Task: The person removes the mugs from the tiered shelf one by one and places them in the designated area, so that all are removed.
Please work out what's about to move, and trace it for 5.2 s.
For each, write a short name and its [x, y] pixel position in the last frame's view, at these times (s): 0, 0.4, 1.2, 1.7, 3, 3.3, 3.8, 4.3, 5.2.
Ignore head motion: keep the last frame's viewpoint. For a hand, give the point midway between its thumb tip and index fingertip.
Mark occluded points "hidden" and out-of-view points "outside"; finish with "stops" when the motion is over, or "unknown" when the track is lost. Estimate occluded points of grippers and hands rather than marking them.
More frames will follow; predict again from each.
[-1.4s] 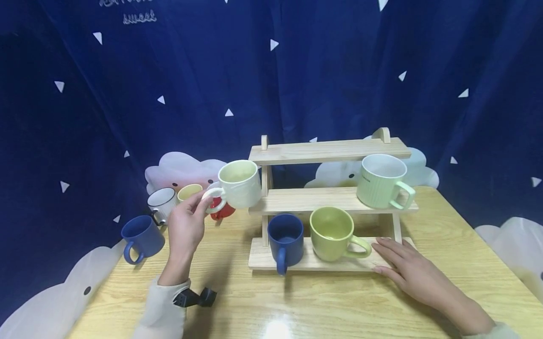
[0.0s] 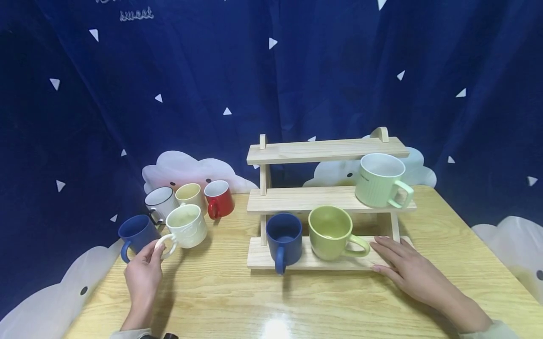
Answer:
cream textured mug: [187, 226] [181, 230] [173, 234] stops
left hand: [163, 242] [160, 247] [154, 253] [159, 254] [157, 252] [155, 253] [157, 251] [158, 242] [203, 223]

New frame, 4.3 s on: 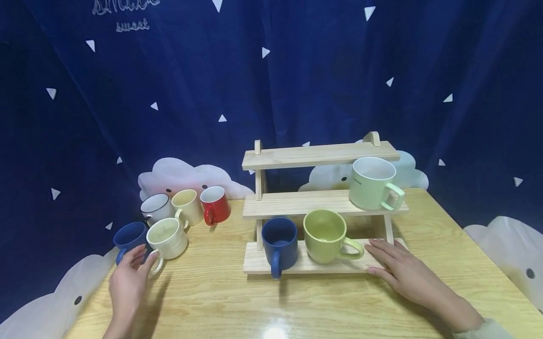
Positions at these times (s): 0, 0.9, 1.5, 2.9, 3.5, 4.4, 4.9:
left hand: [154, 248] [199, 228] [245, 212] [354, 202] [385, 204] [404, 194] [403, 196]

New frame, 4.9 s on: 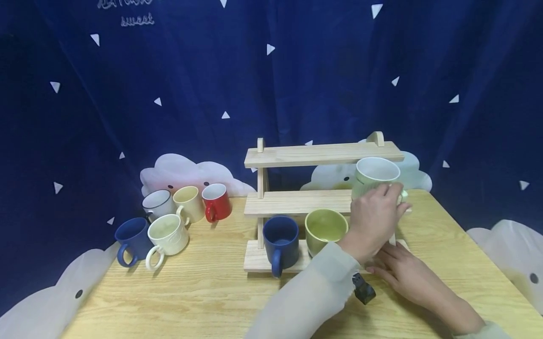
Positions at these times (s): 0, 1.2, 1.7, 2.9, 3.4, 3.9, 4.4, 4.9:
mint green ribbed mug: [376, 182] [366, 181] [363, 182] [355, 180] [337, 173] [312, 170] [287, 171] [264, 176]
left hand: [407, 197] [373, 193] [362, 192] [344, 185] [322, 180] [297, 179] [274, 182] [251, 187]

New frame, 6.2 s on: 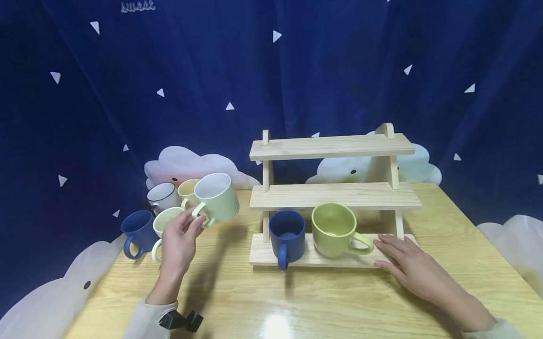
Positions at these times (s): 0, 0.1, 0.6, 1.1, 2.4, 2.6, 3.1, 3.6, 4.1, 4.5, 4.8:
mint green ribbed mug: [217, 197] [217, 200] [211, 219] [208, 223] stops
left hand: [205, 212] [205, 216] [202, 234] [200, 239] [200, 243] [200, 242] [200, 239] [198, 237] [197, 235] [215, 237] [236, 241]

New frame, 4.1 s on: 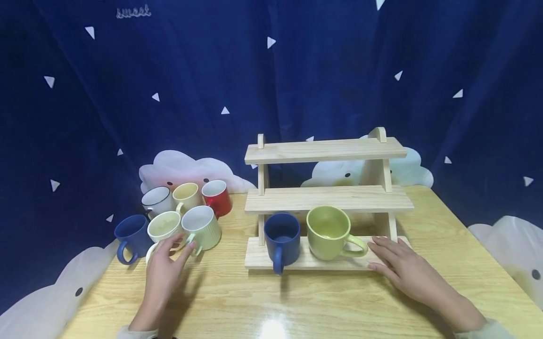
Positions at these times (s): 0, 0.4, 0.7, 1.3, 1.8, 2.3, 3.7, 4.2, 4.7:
dark blue mug: [282, 238] [282, 238] [282, 238] [282, 238] [283, 240] [282, 241] [262, 249] [234, 252] [202, 254]
left hand: [192, 239] [210, 241] [231, 244] [265, 257] [282, 264] [285, 267] [243, 260] [214, 266] [181, 271]

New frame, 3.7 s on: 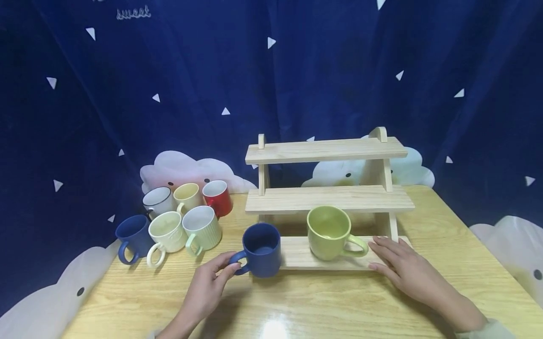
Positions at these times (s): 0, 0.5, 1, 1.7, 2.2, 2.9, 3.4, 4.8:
dark blue mug: [262, 250] [234, 253] [202, 254] [141, 262] [115, 270] [103, 282] hidden [105, 280]
left hand: [244, 260] [215, 266] [182, 271] [121, 286] [96, 296] [83, 305] unknown

